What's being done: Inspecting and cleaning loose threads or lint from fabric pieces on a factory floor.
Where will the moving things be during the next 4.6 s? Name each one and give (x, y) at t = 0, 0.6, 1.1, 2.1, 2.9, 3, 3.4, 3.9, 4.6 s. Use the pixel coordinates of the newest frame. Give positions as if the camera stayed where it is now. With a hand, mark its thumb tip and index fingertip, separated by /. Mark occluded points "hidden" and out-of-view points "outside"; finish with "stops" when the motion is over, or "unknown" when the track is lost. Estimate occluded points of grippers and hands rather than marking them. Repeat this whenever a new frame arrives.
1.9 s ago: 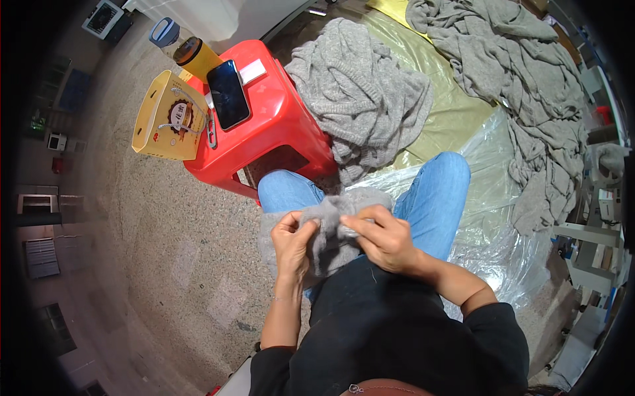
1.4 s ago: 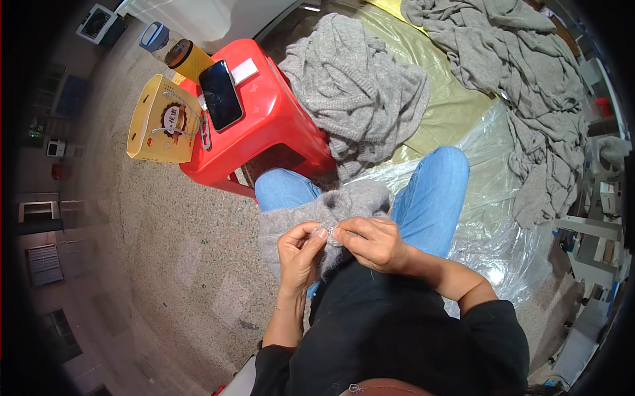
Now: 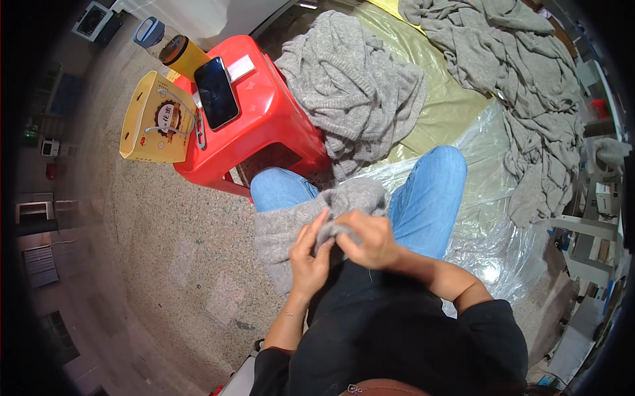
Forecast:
grey knit fabric piece: (310, 216) (312, 219) (311, 212) (329, 218) (310, 218) (310, 219) (315, 218) (317, 217) (322, 219)
left hand: (327, 241)/(327, 224) (333, 241)/(333, 232) (326, 227)/(322, 221) (288, 233)/(290, 228) (328, 243)/(324, 237) (332, 247)/(330, 240) (325, 246)/(321, 237) (322, 248)/(325, 241) (306, 242)/(308, 237)
right hand: (348, 226)/(347, 219) (337, 218)/(342, 218) (333, 227)/(340, 226) (398, 202)/(392, 188) (349, 239)/(338, 231) (352, 244)/(343, 236) (348, 247)/(345, 241) (348, 250)/(350, 245) (382, 197)/(378, 186)

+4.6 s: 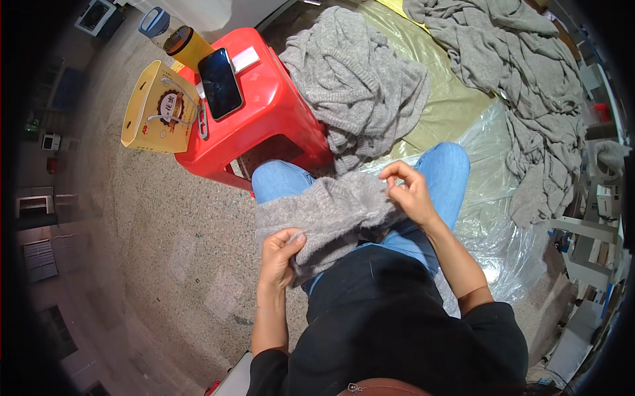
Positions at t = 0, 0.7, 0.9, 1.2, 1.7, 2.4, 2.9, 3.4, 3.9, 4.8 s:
grey knit fabric piece: (322, 213) (313, 207) (312, 207) (311, 206) (312, 203) (329, 213) (323, 206) (318, 206) stops
left hand: (307, 237)/(308, 232) (327, 228)/(327, 221) (318, 225)/(318, 219) (329, 229)/(326, 221) (318, 220)/(315, 213) (281, 229)/(286, 223) (316, 220)/(318, 219) (320, 225)/(321, 222) (323, 224)/(324, 222) (325, 235)/(319, 230)
right hand: (384, 191)/(380, 181) (337, 207)/(342, 210) (337, 209)/(341, 212) (332, 214)/(334, 214) (329, 221)/(334, 218) (393, 198)/(386, 188) (359, 234)/(354, 226) (346, 231)/(339, 226) (347, 236)/(342, 227) (348, 238)/(339, 233)

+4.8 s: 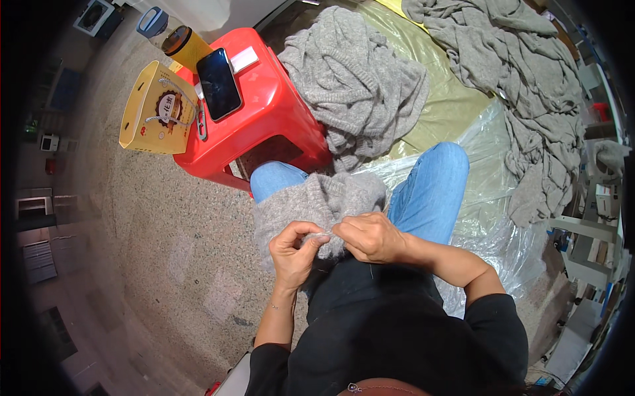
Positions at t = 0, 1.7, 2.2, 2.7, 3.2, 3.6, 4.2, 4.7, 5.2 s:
left hand: (325, 235)/(319, 231) (319, 236)/(321, 231) (332, 228)/(326, 219) (303, 221)/(302, 214) (282, 226)/(287, 224) (323, 226)/(324, 223) (331, 242)/(330, 234) (320, 242)/(323, 239) (327, 267)/(329, 258)
right hand: (347, 239)/(338, 233) (347, 215)/(343, 206) (333, 218)/(337, 219) (345, 228)/(343, 221) (388, 200)/(384, 191) (349, 235)/(342, 226) (351, 237)/(338, 227) (339, 241)/(350, 240) (350, 255)/(324, 242)

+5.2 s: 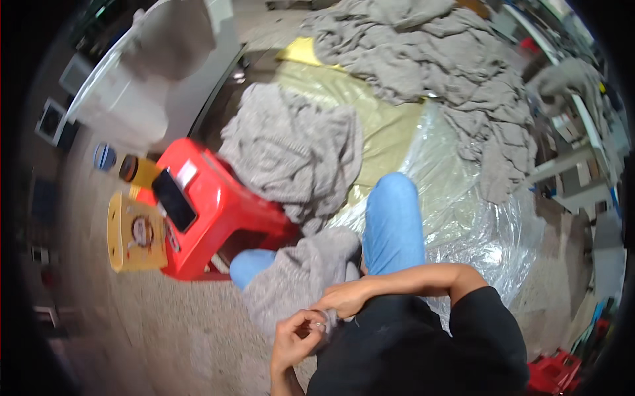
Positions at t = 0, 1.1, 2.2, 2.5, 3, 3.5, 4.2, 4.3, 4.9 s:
grey knit fabric piece: hidden hidden (299, 286) (282, 325) (290, 312) (304, 298) stops
left hand: (317, 325)/(317, 318) (302, 294)/(301, 290) (205, 383)/(197, 373) outside/(176, 392) outside/(195, 392) (278, 310)/(274, 304) (299, 286)/(295, 280) (296, 280)/(292, 276) (304, 293)/(301, 289)
right hand: (337, 308)/(311, 305) (316, 175)/(319, 162) (369, 226)/(354, 222) (342, 265)/(330, 261) (348, 247)/(343, 244) (354, 290)/(341, 292) (325, 307)/(311, 305) (324, 300)/(311, 297) (323, 295)/(316, 291)

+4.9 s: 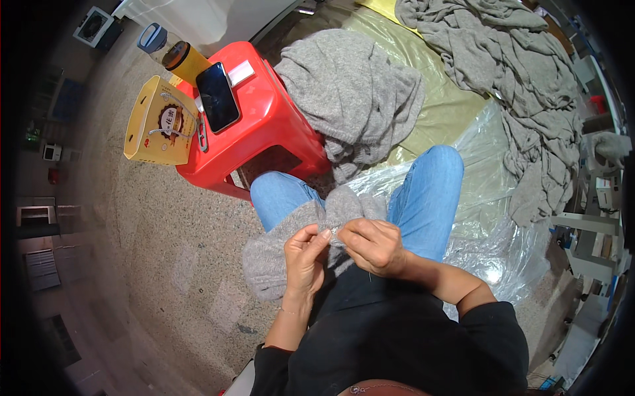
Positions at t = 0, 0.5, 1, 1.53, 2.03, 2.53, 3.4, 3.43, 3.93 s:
grey knit fabric piece: (322, 236) (307, 227) (312, 226) (325, 235) (327, 242) (328, 244) (326, 235) (326, 235) (330, 240)
left hand: (327, 233)/(325, 228) (337, 245)/(334, 236) (328, 244)/(323, 239) (319, 234)/(319, 231) (344, 225)/(341, 220) (342, 229)/(339, 222) (281, 227)/(285, 227) (281, 226)/(286, 227) (325, 223)/(327, 224)
right hand: (347, 241)/(344, 234) (354, 248)/(348, 237) (346, 246)/(349, 242) (379, 201)/(376, 191) (351, 210)/(356, 210) (343, 213)/(348, 213) (386, 214)/(384, 207) (387, 212)/(386, 206) (359, 240)/(352, 234)

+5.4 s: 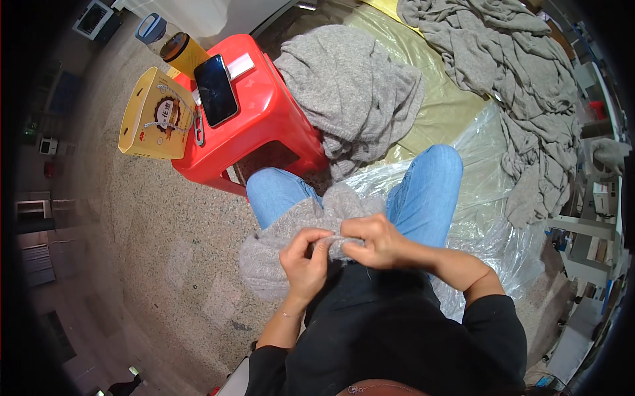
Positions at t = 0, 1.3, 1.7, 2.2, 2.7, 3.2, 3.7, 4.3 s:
grey knit fabric piece: (308, 224) (309, 223) (328, 239) (323, 251) (284, 259) (305, 247) (328, 233) (326, 239)
left hand: (327, 240)/(327, 237) (327, 237)/(324, 232) (333, 227)/(336, 223) (336, 232)/(332, 223) (325, 220)/(323, 214) (295, 224)/(292, 217) (288, 226)/(295, 220) (322, 224)/(321, 222)
right hand: (348, 247)/(353, 241) (353, 229)/(353, 224) (382, 199)/(374, 189) (340, 216)/(345, 218) (335, 231)/(343, 227) (359, 220)/(351, 211) (400, 192)/(393, 184) (346, 235)/(340, 227)

